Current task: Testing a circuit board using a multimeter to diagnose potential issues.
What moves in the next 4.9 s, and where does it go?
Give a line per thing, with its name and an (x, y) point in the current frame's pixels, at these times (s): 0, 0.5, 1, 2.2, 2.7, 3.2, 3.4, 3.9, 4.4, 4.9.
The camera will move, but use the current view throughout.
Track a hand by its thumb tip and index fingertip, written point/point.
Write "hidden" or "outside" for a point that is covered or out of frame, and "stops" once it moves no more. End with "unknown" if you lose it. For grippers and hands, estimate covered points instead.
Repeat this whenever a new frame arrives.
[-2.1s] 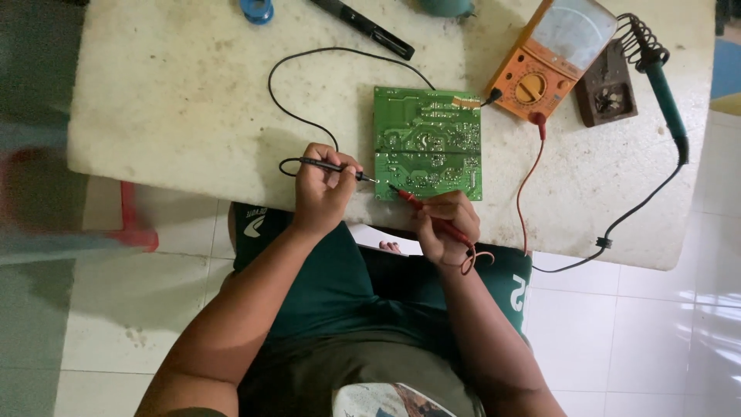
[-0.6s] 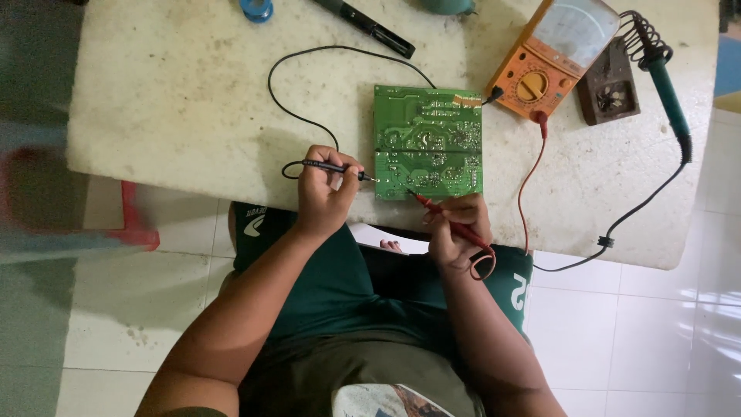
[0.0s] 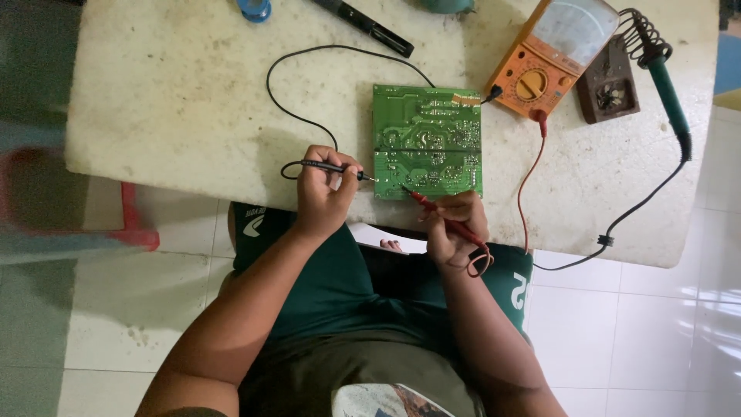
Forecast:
left hand: (354, 167)/(339, 166) (353, 167)/(338, 168) (354, 168)/(339, 166) (354, 156)/(344, 159) (354, 156)/(344, 158) (354, 156)/(344, 158) (354, 156)/(344, 158) (359, 163)/(350, 163) (366, 166)/(360, 167) (366, 162)/(358, 164)

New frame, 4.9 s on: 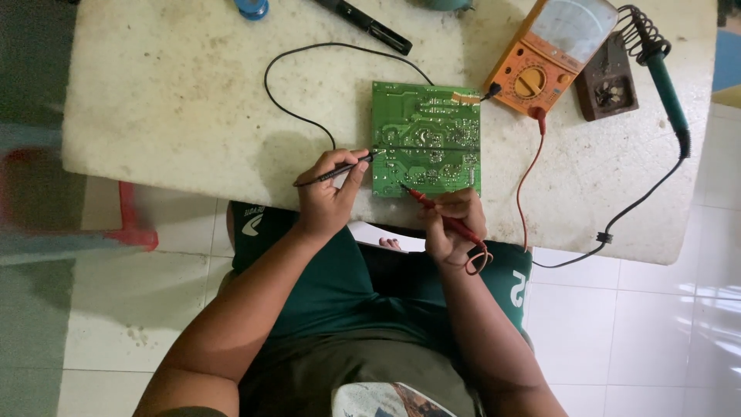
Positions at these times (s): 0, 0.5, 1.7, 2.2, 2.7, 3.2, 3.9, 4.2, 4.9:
black multimeter probe: (344, 169) (344, 169) (344, 169) (344, 168) (347, 155) stops
red multimeter probe: (443, 215) (446, 218) (455, 219) (456, 219) (455, 220) (456, 220) (458, 221) (458, 221) (435, 191)
right hand: (433, 206)/(438, 215) (435, 208)/(441, 220) (446, 206)/(452, 223) (446, 206)/(452, 222) (447, 200)/(446, 217) (445, 206)/(451, 222) (446, 208)/(452, 223) (447, 209)/(454, 224) (427, 184)/(429, 193)

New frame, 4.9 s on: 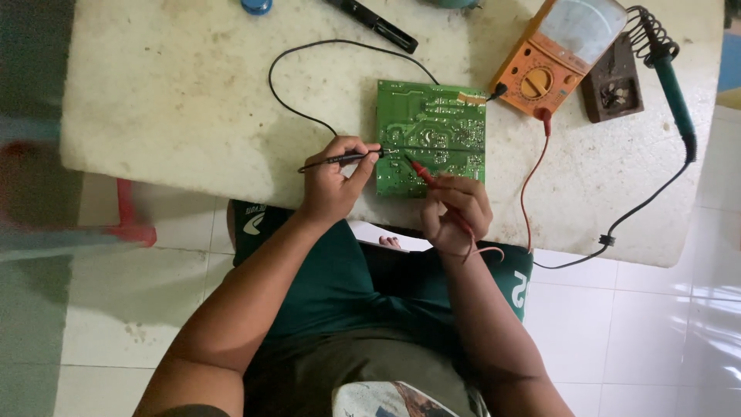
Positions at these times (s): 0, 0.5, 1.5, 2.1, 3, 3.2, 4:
left hand: (376, 153)/(364, 154) (375, 154)/(364, 153) (376, 153)/(365, 154) (377, 150)/(373, 151) (378, 147)/(376, 143) stops

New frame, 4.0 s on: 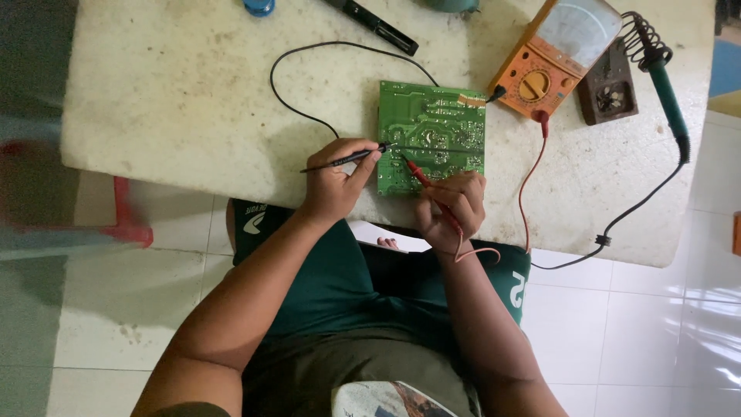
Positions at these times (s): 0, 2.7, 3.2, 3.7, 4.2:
right hand: (426, 188)/(426, 193) (441, 192)/(442, 198) stops

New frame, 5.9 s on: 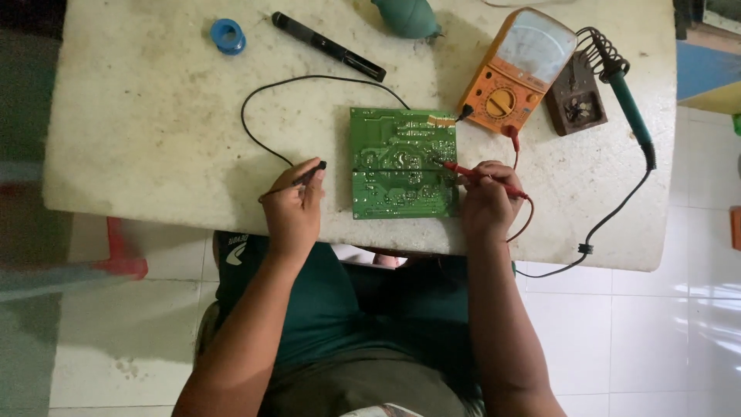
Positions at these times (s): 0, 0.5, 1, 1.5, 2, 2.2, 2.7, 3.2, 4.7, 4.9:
black multimeter probe: (309, 174) (368, 158) stops
red multimeter probe: (482, 178) (481, 178) (478, 185) (475, 185) (474, 184) (475, 184) (474, 183) (475, 185) (475, 184) (468, 184)
left hand: (320, 175)/(316, 163) (382, 156)/(382, 152) (385, 157)/(383, 154) stops
right hand: (482, 179)/(482, 172) (468, 180)/(477, 176) (465, 183)/(476, 187) (463, 184)/(475, 187) (464, 184)/(475, 187) (464, 184)/(477, 186) (463, 182)/(475, 186) (461, 184)/(474, 186) (460, 187)/(474, 186) (455, 184)/(468, 184)

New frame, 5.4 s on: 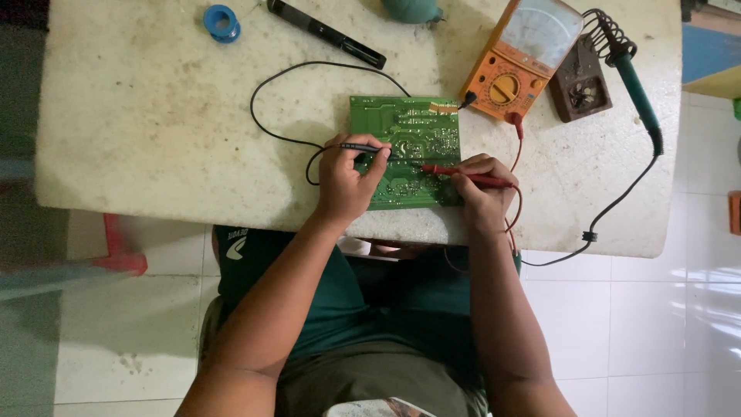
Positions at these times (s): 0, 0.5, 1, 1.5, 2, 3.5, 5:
red multimeter probe: (464, 175) (463, 175) (464, 175) (464, 176) (464, 176) (484, 181) (479, 180)
right hand: (450, 176)/(464, 175) (450, 176)/(464, 175) (451, 175)/(464, 174) (451, 174)/(463, 174) (451, 174)/(463, 173) (482, 182)/(481, 179) (476, 181)/(475, 178)

